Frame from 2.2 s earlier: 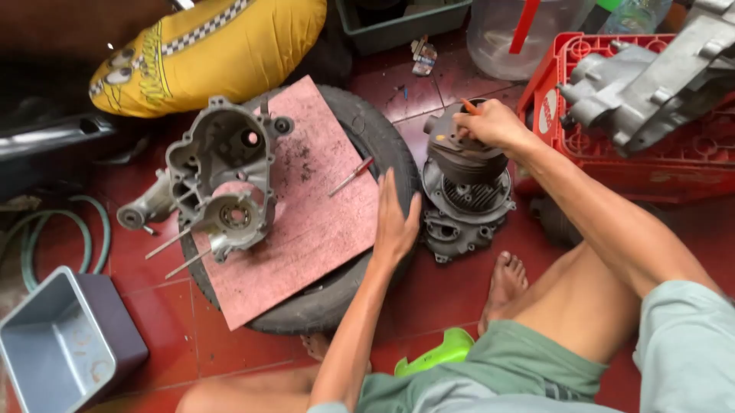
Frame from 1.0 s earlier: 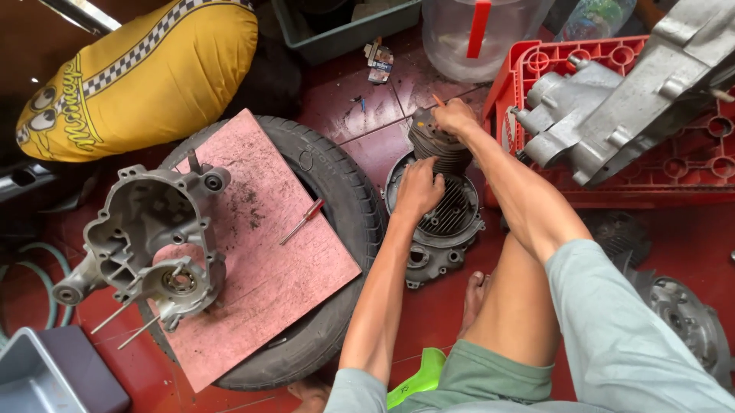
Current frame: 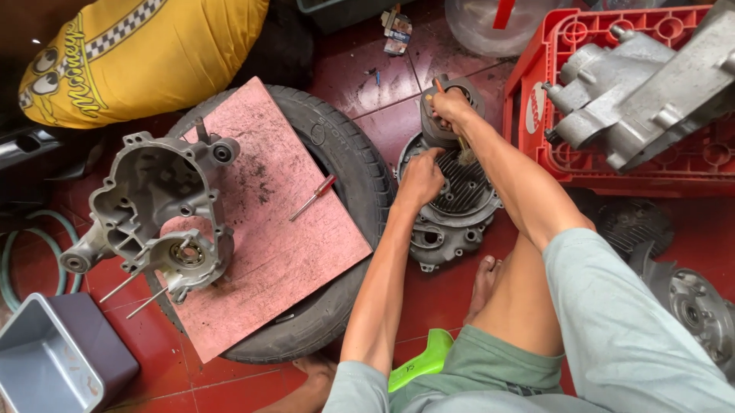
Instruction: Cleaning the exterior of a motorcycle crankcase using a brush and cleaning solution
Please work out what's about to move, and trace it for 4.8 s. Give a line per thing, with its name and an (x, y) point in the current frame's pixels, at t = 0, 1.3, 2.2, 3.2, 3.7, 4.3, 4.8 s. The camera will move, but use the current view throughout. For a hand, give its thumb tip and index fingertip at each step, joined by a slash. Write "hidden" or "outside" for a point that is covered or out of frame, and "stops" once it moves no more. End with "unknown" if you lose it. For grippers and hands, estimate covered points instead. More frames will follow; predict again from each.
grey metal crankcase half with long arm and studs: (161, 213) (161, 213) (227, 234) (197, 209) (221, 193) (199, 277) (238, 260)
orange-handled paintbrush: (452, 119) (428, 100) (251, 201) (264, 196) (291, 190) (301, 346) (312, 322)
finned engine cylinder barrel: (450, 115) (463, 123) stops
left hand: (432, 165)/(443, 152) (370, 192)/(377, 170) (156, 261)/(160, 281) (127, 273)/(152, 267) (136, 268)/(161, 249) (17, 275)/(69, 245) (126, 224)/(156, 220)
right hand: (433, 102)/(434, 109) (398, 96)/(401, 92) (228, 216)/(250, 184) (231, 190)/(231, 137) (264, 184)/(262, 138) (276, 319)/(285, 316) (295, 307)/(310, 308)

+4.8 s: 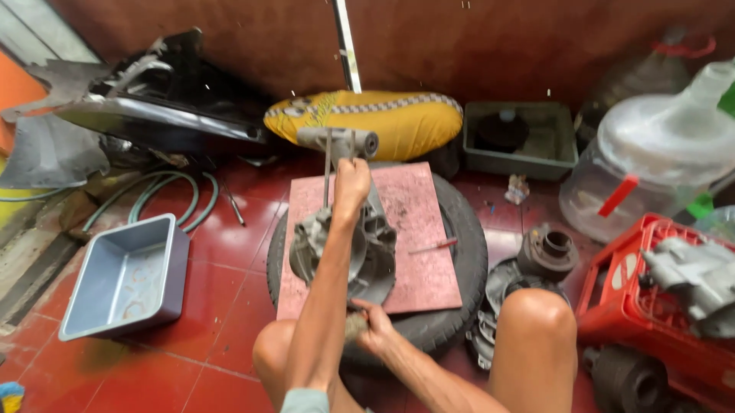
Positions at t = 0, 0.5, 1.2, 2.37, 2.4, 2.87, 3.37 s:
grey metal crankcase half with long arm and studs: (356, 235) (366, 226) (379, 213) (395, 217) (394, 219) (381, 216) (357, 237)
orange-handled paintbrush: (359, 322) (404, 323) (456, 257) (447, 215) (449, 212) (473, 179) (369, 207)
left hand: (357, 159)/(359, 171) (401, 147)/(374, 145) (439, 154)/(420, 148) (469, 151)/(465, 154) (467, 151)/(464, 154) (426, 146)/(430, 161) (310, 170)/(323, 173)
right hand: (355, 303)/(366, 310) (395, 275)/(393, 288) (441, 234)/(444, 232) (448, 180)/(443, 181) (449, 178)/(444, 178) (450, 138)/(453, 147) (308, 175)/(319, 200)

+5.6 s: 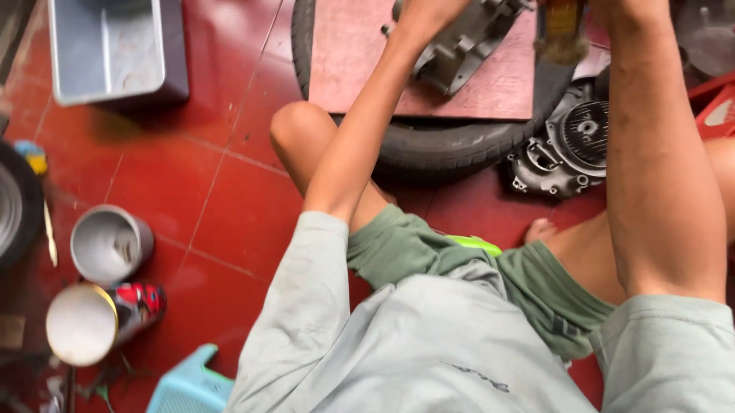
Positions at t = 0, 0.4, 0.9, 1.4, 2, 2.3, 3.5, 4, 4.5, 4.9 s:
grey metal crankcase half with long arm and studs: (465, 40) (488, 10) outside outside outside outside outside outside outside outside
orange-handled paintbrush: (560, 23) outside outside outside outside outside outside outside outside outside
left hand: (459, 18)/(451, 11) outside outside outside outside outside outside outside outside outside/(362, 7)
right hand: outside/(547, 3) outside outside outside outside outside outside/(518, 6) outside (489, 9)/outside outside

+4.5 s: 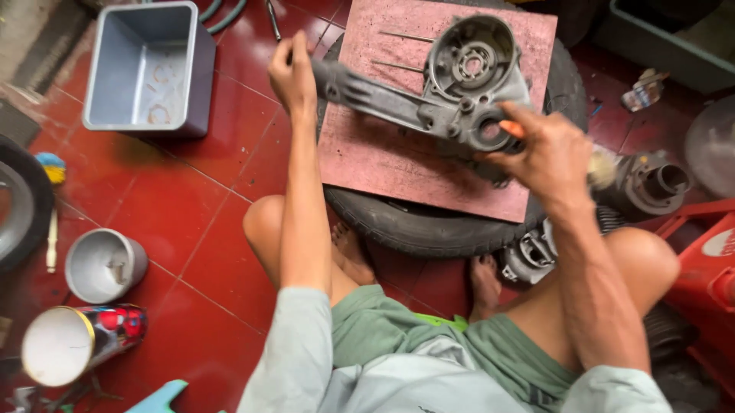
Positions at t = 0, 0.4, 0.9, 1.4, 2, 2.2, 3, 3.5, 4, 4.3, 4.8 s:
grey metal crankcase half with long arm and studs: (459, 98) (484, 75) (475, 79) (478, 80) stops
orange-handled paintbrush: (551, 147) (613, 109) (482, 127) (433, 149) (470, 117) (481, 113) (460, 138) (444, 137) (467, 134) (476, 150) (463, 164)
left hand: (297, 36)/(312, 48) (367, 131)/(357, 154) (344, 96)/(351, 97) (383, 133)/(376, 131) (397, 112)/(398, 108) (442, 122)/(450, 112) (439, 187)/(432, 171) (448, 227)/(448, 214) (462, 230)/(457, 212) (462, 236)/(457, 218) (460, 235)/(452, 218)
right hand: (487, 151)/(502, 96) (558, 93)/(590, 47) (497, 107)/(470, 119) (435, 125)/(419, 145) (460, 101)/(461, 114) (471, 91)/(461, 107) (447, 115)/(451, 140) (442, 114)/(429, 143) (456, 112)/(447, 136) (460, 133)/(457, 154) (450, 150)/(440, 164)

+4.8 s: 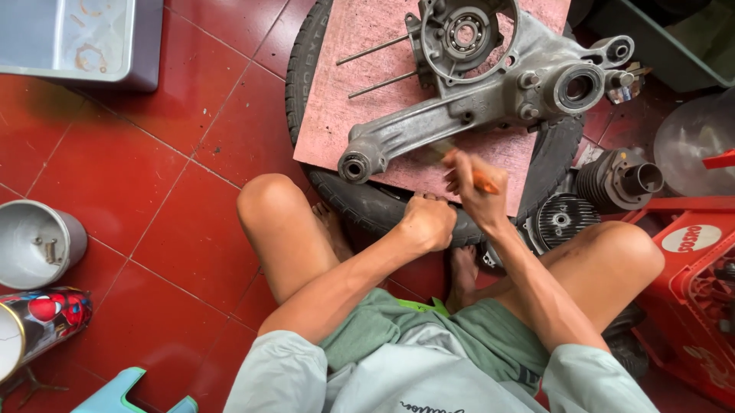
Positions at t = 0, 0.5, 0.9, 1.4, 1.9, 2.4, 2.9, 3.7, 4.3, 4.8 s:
orange-handled paintbrush: (469, 170) (505, 160) (520, 165) (494, 167) (475, 142) (477, 92) (466, 72) (472, 89) (498, 90) (490, 109)
left hand: (446, 236)/(438, 216) (444, 234)/(439, 218) (443, 227)/(439, 207) (444, 228)/(439, 206) (442, 226)/(436, 209) (461, 209)/(458, 185) (452, 194)/(448, 158) (452, 197)/(448, 159) stops
right hand: (457, 153)/(442, 167) (504, 141)/(482, 145) (519, 149)/(507, 146) (488, 160)/(478, 163) (459, 149)/(466, 133) (466, 92)/(467, 83) (469, 68)/(459, 67) (466, 80)/(464, 91) (486, 101)/(492, 84) (484, 110)/(472, 106)

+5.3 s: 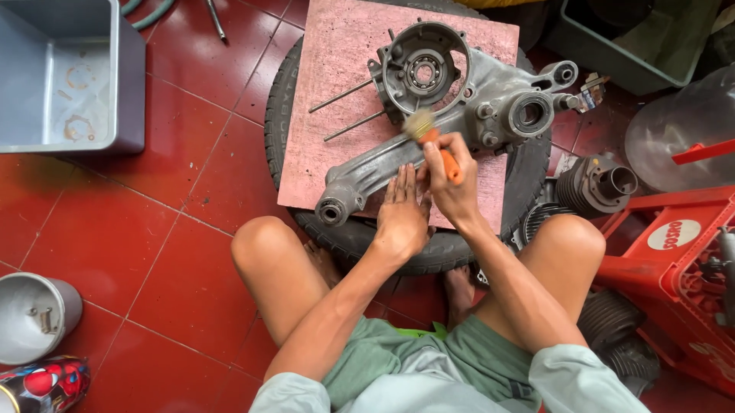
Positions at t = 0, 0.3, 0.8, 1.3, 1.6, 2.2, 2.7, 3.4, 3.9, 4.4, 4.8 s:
orange-handled paintbrush: (436, 146) (439, 138) (443, 126) (392, 125) (378, 129) (368, 96) (359, 108) (354, 121) (365, 103) (357, 107) (362, 115)
left hand: (433, 230)/(424, 193) (432, 227)/(424, 190) (432, 213)/(423, 179) (426, 219)/(409, 183) (426, 203)/(393, 165) (427, 227)/(413, 182) (437, 240)/(428, 198) (429, 211)/(436, 204) (441, 220)/(442, 203) (438, 217)/(438, 206) (435, 210)/(431, 184)
right hand: (424, 145)/(431, 151) (410, 146)/(424, 148) (455, 113)/(433, 129) (364, 119)/(386, 137) (357, 126)/(391, 138) (335, 79)/(376, 105) (324, 95)/(358, 119) (338, 99)/(364, 118) (339, 102)/(357, 123) (335, 89)/(344, 115) (342, 93)/(354, 126)

